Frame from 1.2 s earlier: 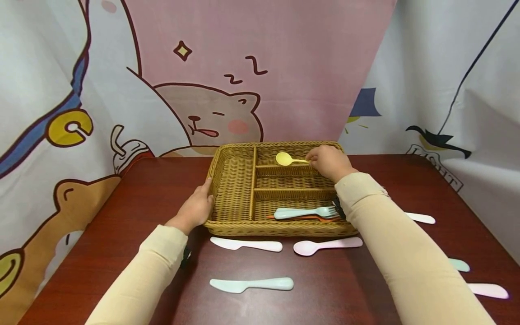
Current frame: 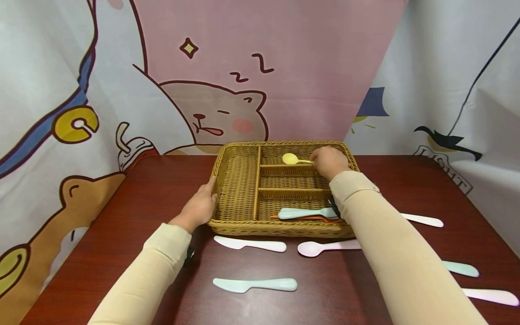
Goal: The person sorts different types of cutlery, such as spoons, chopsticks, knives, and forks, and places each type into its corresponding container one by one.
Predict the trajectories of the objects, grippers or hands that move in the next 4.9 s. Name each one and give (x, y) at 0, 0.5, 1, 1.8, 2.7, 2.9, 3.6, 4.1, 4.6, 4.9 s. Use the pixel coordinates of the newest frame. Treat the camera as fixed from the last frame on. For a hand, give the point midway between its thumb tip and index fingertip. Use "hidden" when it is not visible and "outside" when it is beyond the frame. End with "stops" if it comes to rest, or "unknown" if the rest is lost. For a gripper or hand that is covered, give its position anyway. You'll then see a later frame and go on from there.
yellow plastic spoon: (301, 162) (300, 164) (288, 164) stops
right hand: (319, 161) (317, 161) (316, 159) (322, 154) (340, 174) (344, 184) (345, 218) (349, 236) (350, 247) (349, 252)

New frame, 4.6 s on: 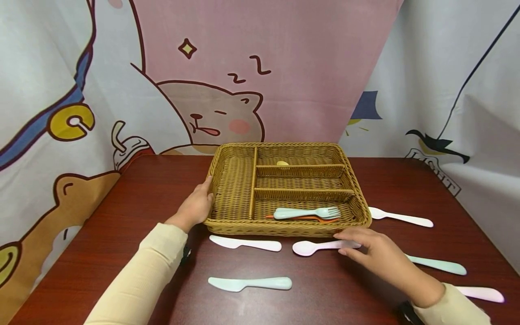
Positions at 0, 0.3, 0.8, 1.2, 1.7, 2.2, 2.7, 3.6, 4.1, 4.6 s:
pink plastic spoon: (326, 246) (326, 246) (326, 245) (325, 247) (325, 249) (326, 249) (327, 250) (319, 240) (317, 217) (314, 193)
right hand: (344, 245) (343, 251) (347, 250) (348, 251) (348, 253) (347, 252) (349, 255) (339, 244) (338, 222) (336, 197)

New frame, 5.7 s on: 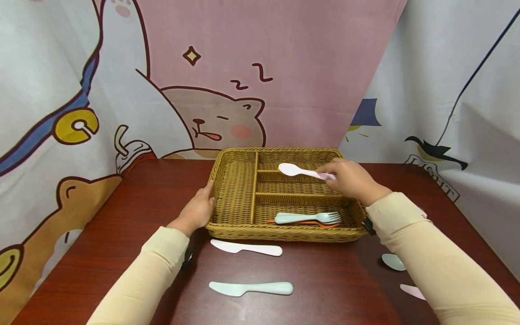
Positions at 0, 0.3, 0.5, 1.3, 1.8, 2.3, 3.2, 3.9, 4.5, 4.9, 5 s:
pink plastic spoon: (307, 172) (303, 169) (301, 166) (299, 162) (299, 164) (298, 167) (301, 175) stops
right hand: (328, 176) (323, 171) (322, 169) (318, 166) (319, 166) (318, 167) (317, 161) (326, 161) (349, 174) (364, 186) (368, 189)

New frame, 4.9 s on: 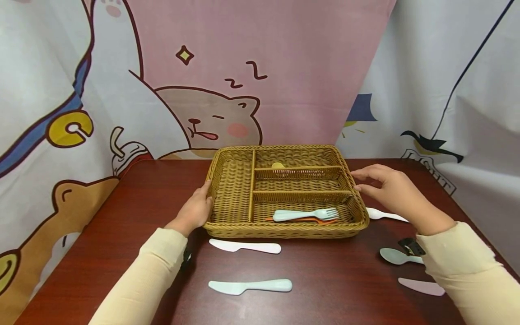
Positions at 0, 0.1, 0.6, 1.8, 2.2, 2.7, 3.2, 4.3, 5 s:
mint green plastic spoon: (411, 259) (411, 259) (411, 259) (411, 259) (411, 259) (417, 260) (417, 261) (402, 218) (376, 196)
right hand: (360, 182) (365, 185) (387, 198) (428, 243) (433, 254) (435, 264) (435, 265) (427, 225) (393, 201)

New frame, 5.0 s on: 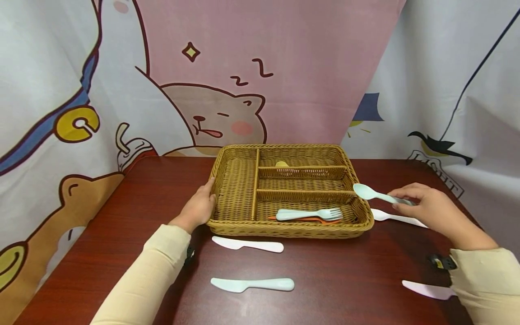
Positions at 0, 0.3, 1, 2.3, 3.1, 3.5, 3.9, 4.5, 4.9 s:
mint green plastic spoon: (383, 197) (372, 187) (340, 164) (305, 157) (301, 159) (300, 159) (300, 166) stops
right hand: (398, 202) (385, 192) (355, 168) (321, 159) (318, 161) (317, 161) (317, 161) (319, 157) (324, 152)

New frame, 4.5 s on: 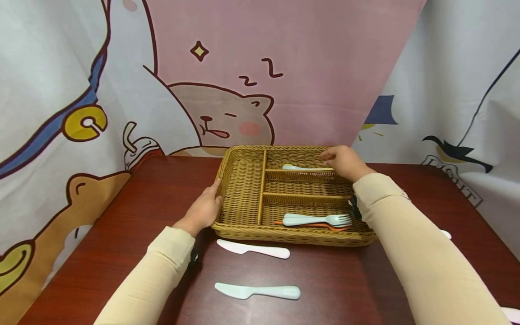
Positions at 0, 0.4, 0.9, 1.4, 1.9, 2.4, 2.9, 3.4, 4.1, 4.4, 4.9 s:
white plastic spoon: (446, 235) (446, 235) (446, 235) (446, 235) (446, 235) (446, 235) (446, 235) (446, 235) (414, 227) stops
right hand: (328, 160) (334, 155) (347, 157) (365, 165) (385, 177) (403, 190) (413, 203) (422, 219) (427, 232) stops

